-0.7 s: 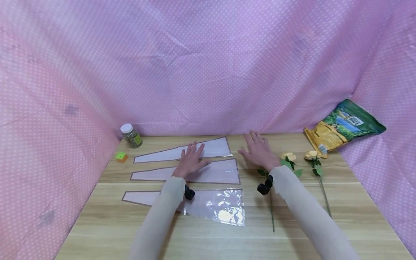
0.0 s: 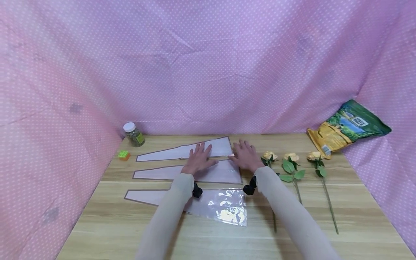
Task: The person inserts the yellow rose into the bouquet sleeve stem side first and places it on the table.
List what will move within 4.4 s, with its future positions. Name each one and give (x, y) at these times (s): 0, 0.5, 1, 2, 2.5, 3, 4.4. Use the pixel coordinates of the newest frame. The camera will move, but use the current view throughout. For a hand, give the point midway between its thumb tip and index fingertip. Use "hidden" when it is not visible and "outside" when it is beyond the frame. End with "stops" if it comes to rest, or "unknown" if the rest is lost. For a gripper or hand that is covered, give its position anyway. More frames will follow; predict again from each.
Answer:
right hand: (230, 151) (228, 154) (224, 155) (223, 149) (222, 145) (229, 139) (233, 135)

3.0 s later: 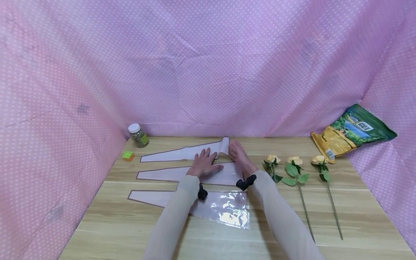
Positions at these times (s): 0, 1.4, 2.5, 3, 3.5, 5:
right hand: (232, 142) (236, 138) (228, 137) (226, 142) (223, 143) (232, 147)

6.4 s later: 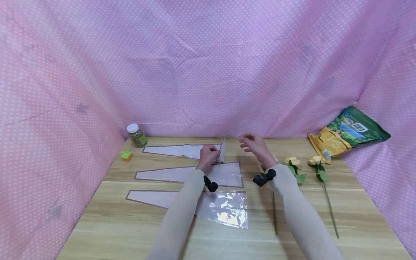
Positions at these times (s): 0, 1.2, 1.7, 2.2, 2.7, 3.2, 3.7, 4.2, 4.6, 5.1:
yellow rose: (274, 195) (274, 195) (274, 195) (274, 195) (275, 188) (276, 186) (278, 164) (279, 145) (276, 137) (274, 130)
right hand: (240, 138) (277, 166) (276, 182) (273, 192) (276, 196) (277, 193) (277, 169) (275, 151) (272, 140) (266, 132)

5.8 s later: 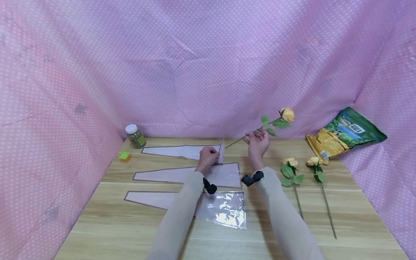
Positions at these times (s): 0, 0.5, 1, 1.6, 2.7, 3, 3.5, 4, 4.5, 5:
yellow rose: (260, 129) (250, 128) (247, 132) (247, 138) (246, 139) (245, 140) (243, 140) stops
left hand: (218, 156) (218, 156) (219, 156) (220, 155) (224, 152) stops
right hand: (253, 132) (242, 132) (241, 135) (243, 138) (242, 141) (241, 141) (239, 142) (238, 142) (241, 141) (241, 140)

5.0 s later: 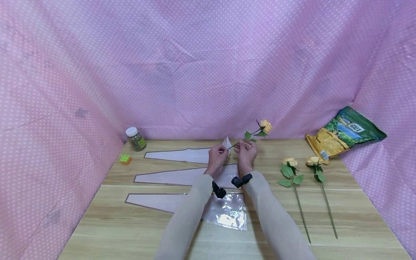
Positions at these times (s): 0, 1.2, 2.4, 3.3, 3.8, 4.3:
yellow rose: (240, 142) (236, 144) (238, 143) (233, 145) (230, 146) (228, 147)

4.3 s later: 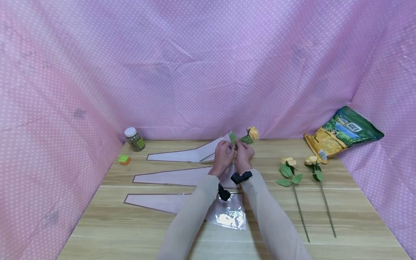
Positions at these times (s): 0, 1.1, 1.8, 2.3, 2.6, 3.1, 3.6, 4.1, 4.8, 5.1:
right hand: (236, 140) (241, 140) (243, 139) (243, 138) (241, 139) (239, 140) (238, 141) (248, 137) stops

